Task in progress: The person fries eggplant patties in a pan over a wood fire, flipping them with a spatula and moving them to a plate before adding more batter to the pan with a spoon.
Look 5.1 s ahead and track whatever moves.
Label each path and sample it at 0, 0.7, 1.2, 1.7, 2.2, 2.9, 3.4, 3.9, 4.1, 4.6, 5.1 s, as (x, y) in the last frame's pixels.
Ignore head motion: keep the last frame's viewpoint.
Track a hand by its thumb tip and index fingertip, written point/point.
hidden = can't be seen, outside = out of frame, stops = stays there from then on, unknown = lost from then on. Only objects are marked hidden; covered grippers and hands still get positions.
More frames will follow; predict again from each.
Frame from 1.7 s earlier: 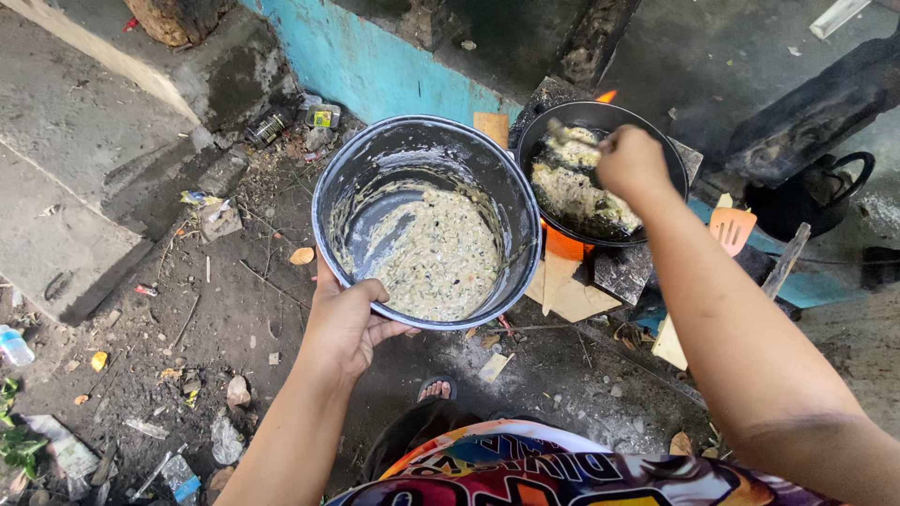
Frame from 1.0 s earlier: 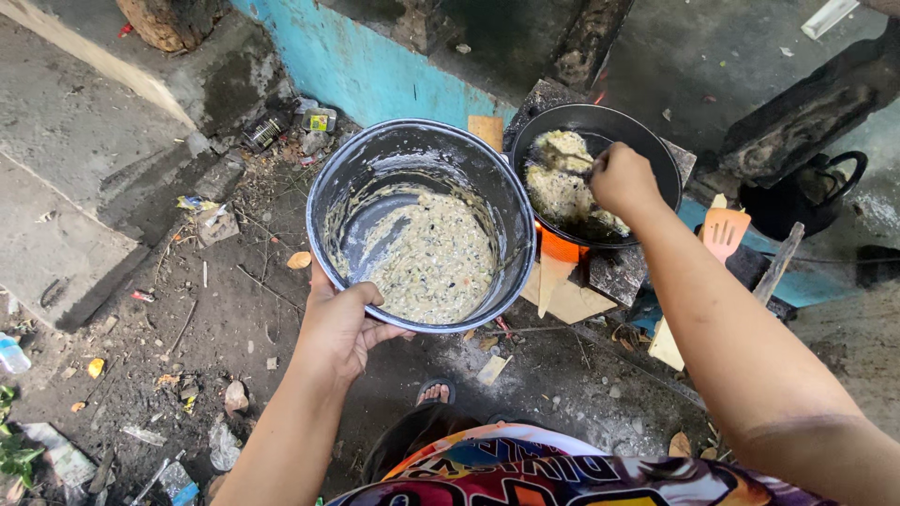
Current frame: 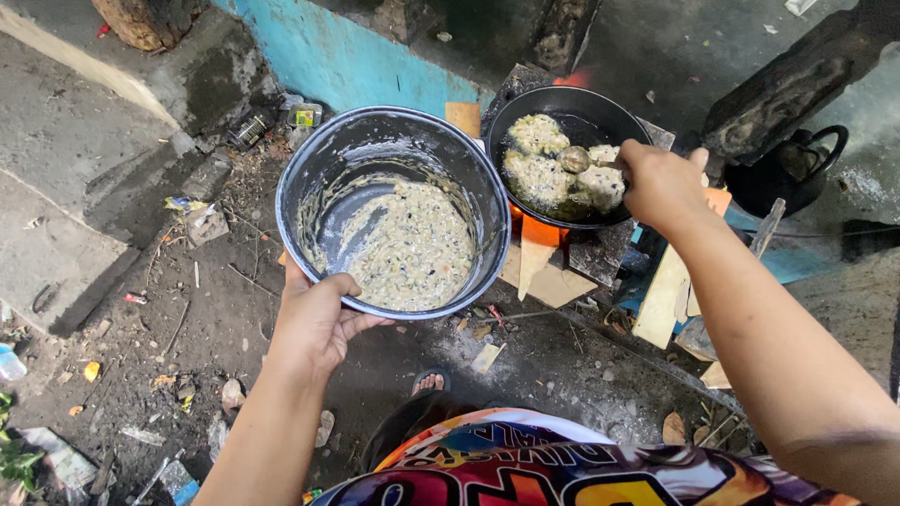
orange metal batter pot: (392, 214) (389, 214) (383, 216) (387, 214) (409, 213) (414, 203) (391, 201) (376, 205) stops
metal spoon: (591, 162) (631, 119) (653, 150) (588, 140) (421, 211) (390, 292) (357, 224) (602, 96) (632, 128) (621, 129) (630, 114)
eggplant patty: hidden hidden hidden hidden hidden hidden (319, 204) (577, 65) (609, 115) (598, 126) (588, 141)
left hand: (355, 284)/(316, 228) (354, 288)/(310, 230) (348, 291)/(300, 230) (355, 290)/(309, 231) (363, 297)/(314, 229) (371, 296)/(300, 223) (359, 284)/(305, 223) (345, 285)/(291, 222) stops
right hand: (637, 178)/(626, 167) (681, 151)/(665, 125) (716, 179)/(702, 158) (642, 182)/(629, 176) (481, 248)/(450, 211) (405, 292)/(388, 292) (403, 253)/(380, 231) (633, 134)/(614, 114) (665, 156)/(656, 131) (661, 170)/(657, 141) (672, 152)/(673, 129)

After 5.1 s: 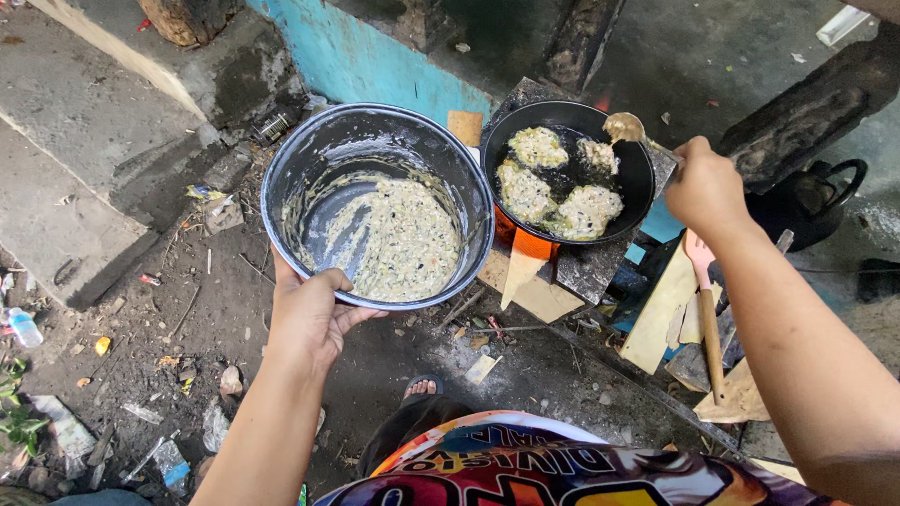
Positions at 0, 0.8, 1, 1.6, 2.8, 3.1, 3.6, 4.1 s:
metal spoon: (643, 138) (628, 162) (637, 163) (634, 158) (643, 141) (641, 136) (618, 171) (620, 163)
right hand: (683, 177)/(685, 155) (662, 171)/(658, 167) (662, 178)/(667, 164) (672, 180)/(671, 166) (690, 162)/(691, 147) (686, 158)/(688, 144) (671, 184)/(667, 171) (657, 187)/(663, 170)

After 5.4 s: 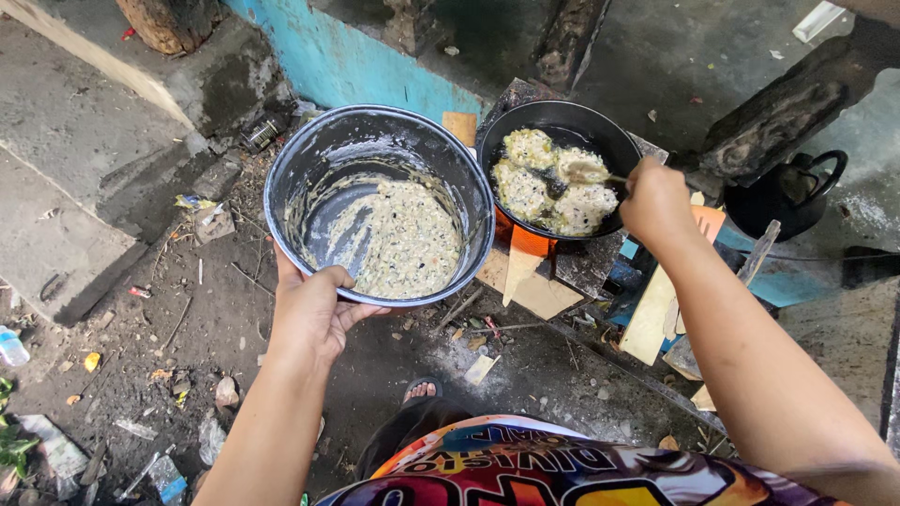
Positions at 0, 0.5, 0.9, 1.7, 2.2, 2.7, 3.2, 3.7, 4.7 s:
metal spoon: (598, 174) (610, 149) (620, 144) (612, 144) (619, 168) (601, 133) (590, 141) (603, 147) (592, 136)
eggplant patty: (579, 166) (579, 166) (579, 166) (579, 166) (579, 166) (595, 165) (597, 165) (594, 160) (588, 154)
right hand: (632, 192)/(632, 181) (651, 163)/(651, 152) (660, 162)/(664, 150) (654, 161)/(656, 149) (674, 184)/(672, 169) (630, 140)/(634, 131) (629, 141)/(629, 138) (634, 158)/(643, 140) (641, 148)/(636, 136)

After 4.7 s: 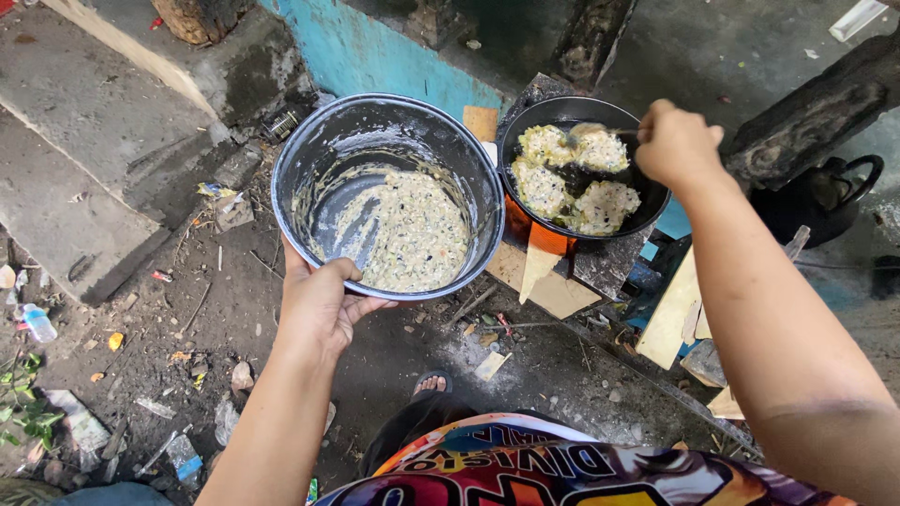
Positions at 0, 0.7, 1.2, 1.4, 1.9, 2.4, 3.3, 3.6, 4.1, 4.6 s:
orange metal batter pot: (388, 197) (407, 214) (572, 345) (659, 410) outside outside outside stops
metal spoon: (605, 132) (599, 163) (644, 457) outside outside outside outside hidden hidden hidden
eggplant patty: (600, 150) (565, 124) stops
left hand: (355, 270)/(305, 209) (382, 296)/(337, 233) (533, 465)/(505, 352) outside/(614, 410) outside outside (799, 376)/(785, 361) (619, 335)/(619, 327) (490, 301)/(492, 303) (463, 259)/(468, 258)
right hand: (655, 146)/(650, 134) (649, 194)/(643, 187) (670, 471)/(677, 442) outside outside outside outside outside (557, 355)/(548, 345) (495, 256)/(485, 262)

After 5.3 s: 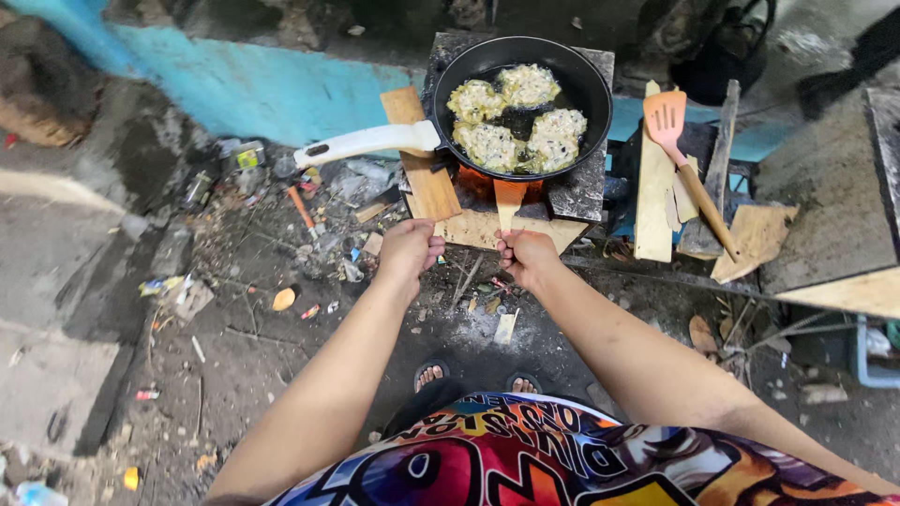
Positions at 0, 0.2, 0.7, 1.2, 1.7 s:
left hand: (427, 228)/(433, 224) (423, 221)/(432, 218) (447, 219)/(462, 228) (577, 186)/(588, 205) (685, 278)/(708, 233)
right hand: (505, 234)/(498, 236) (508, 236)/(499, 238) (518, 234)/(510, 236) (574, 197)/(569, 174) (734, 222)/(672, 207)

